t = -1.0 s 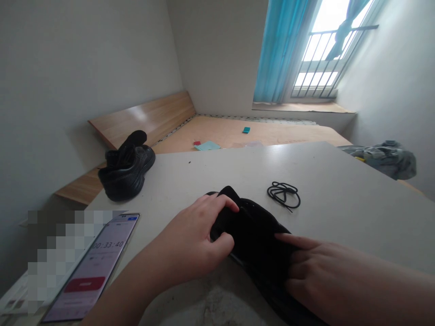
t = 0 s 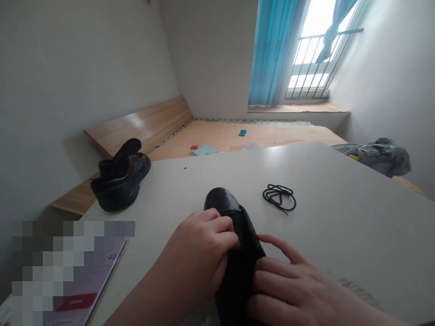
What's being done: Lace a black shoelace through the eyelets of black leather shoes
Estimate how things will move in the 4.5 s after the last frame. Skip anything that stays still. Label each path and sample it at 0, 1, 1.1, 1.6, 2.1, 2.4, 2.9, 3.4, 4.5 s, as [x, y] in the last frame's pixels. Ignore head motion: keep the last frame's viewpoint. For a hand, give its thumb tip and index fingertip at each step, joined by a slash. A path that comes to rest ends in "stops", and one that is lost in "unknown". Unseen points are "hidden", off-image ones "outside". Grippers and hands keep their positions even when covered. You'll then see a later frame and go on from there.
black shoelace: [279, 197] [261, 190] [246, 193] [239, 190] [224, 176] [226, 171] [228, 182] [234, 178] [232, 177]
left hand: [223, 245]/[236, 255] [218, 206]/[232, 202] [223, 204]/[234, 198] [202, 184]/[214, 197] [148, 184]/[157, 180] [145, 184]/[151, 177] [133, 177]/[142, 176] [199, 185]/[205, 193] [216, 198]/[209, 203]
right hand: [260, 304]/[252, 325] [248, 190]/[248, 195] [235, 190]/[236, 194] [245, 176]/[237, 182] [275, 158]/[268, 163] [284, 155]/[280, 161] [299, 151]/[294, 155] [263, 178]/[261, 179] [242, 212]/[248, 214]

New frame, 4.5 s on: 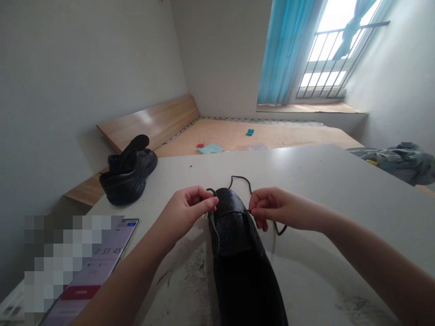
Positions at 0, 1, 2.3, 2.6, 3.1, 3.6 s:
black leather shoe: [242, 255] [242, 255] [253, 254] [249, 254] [243, 256] [242, 259]
left hand: [221, 199]/[214, 204] [204, 217]/[196, 222] [212, 218]/[208, 224] [214, 218]/[207, 226] [216, 219]/[196, 229] [212, 213]/[206, 233]
right hand: [247, 215]/[254, 217] [247, 215]/[246, 216] [255, 218]/[257, 219] [252, 215]/[256, 218] [267, 176]/[268, 182] [225, 218]/[223, 224]

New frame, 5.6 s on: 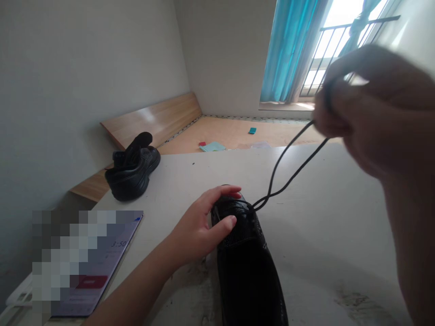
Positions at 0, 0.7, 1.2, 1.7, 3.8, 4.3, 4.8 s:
black shoelace: hidden [232, 204] [232, 199] [230, 201] [284, 226] [248, 175] [239, 174]
left hand: [231, 215]/[238, 191] [219, 192]/[225, 201] [229, 200]/[224, 200] [223, 191]/[229, 200] [244, 233]/[242, 197] [247, 234]/[240, 198] [239, 218]/[229, 210]

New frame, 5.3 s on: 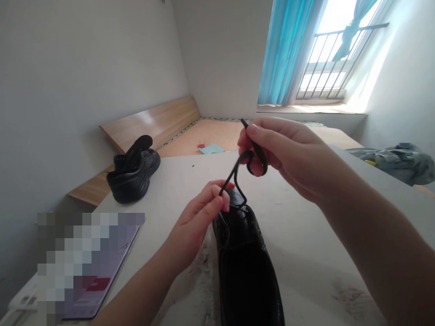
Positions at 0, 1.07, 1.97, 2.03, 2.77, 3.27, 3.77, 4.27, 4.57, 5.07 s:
black leather shoe: [245, 254] [245, 254] [247, 245] [247, 246] [246, 248] [248, 250] [248, 249] [247, 255] [248, 250] [250, 251]
black shoelace: [237, 174] [229, 208] [241, 209] [241, 209] [237, 206] [235, 208] [252, 209] [217, 220] [244, 203] [265, 207]
right hand: [244, 126]/[244, 149] [266, 212]/[269, 220] [254, 215]/[247, 220] [251, 218]/[247, 221] [262, 219]/[252, 220] [254, 218]/[255, 227] unknown

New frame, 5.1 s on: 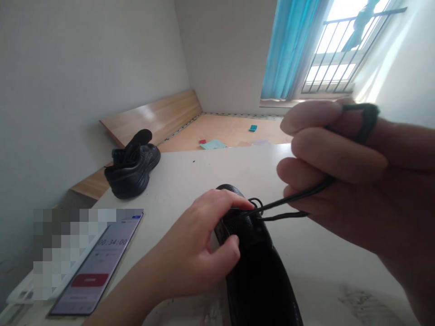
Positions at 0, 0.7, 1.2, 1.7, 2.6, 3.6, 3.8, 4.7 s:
black shoelace: [275, 207] [249, 210] [241, 210] [254, 211] [228, 190] [230, 192] [236, 201] [235, 208]
left hand: [235, 232]/[252, 213] [243, 212]/[253, 216] [253, 237]/[241, 200] [253, 239]/[241, 200] [226, 188]/[235, 199] [225, 184]/[227, 210] [192, 171]/[206, 184] [111, 154]/[107, 178]
right hand: [314, 110]/[340, 151] [238, 209]/[271, 222] [237, 217]/[296, 244] unknown

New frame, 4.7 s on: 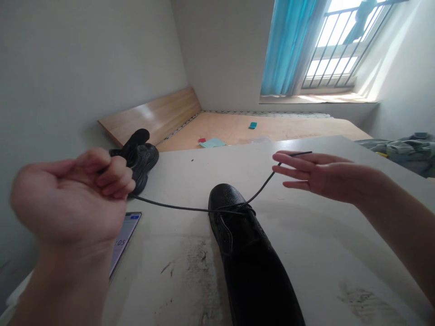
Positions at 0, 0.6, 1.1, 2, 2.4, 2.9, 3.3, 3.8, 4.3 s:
black shoelace: [231, 208] [237, 211] [237, 211] [233, 212] [235, 211] [240, 210] [234, 219] [244, 203] [226, 217]
left hand: [102, 155]/[98, 180] [201, 209]/[212, 214] [215, 210]/[214, 217] [209, 230]/[206, 235] [216, 232]/[217, 237] [216, 237]/[223, 237] [217, 239]/[217, 240] [225, 221]/[229, 230] [212, 196]/[226, 217]
right hand: [308, 163]/[289, 156] [265, 223]/[284, 234] [265, 226]/[281, 240] [264, 233]/[247, 227] [262, 225]/[258, 236] unknown

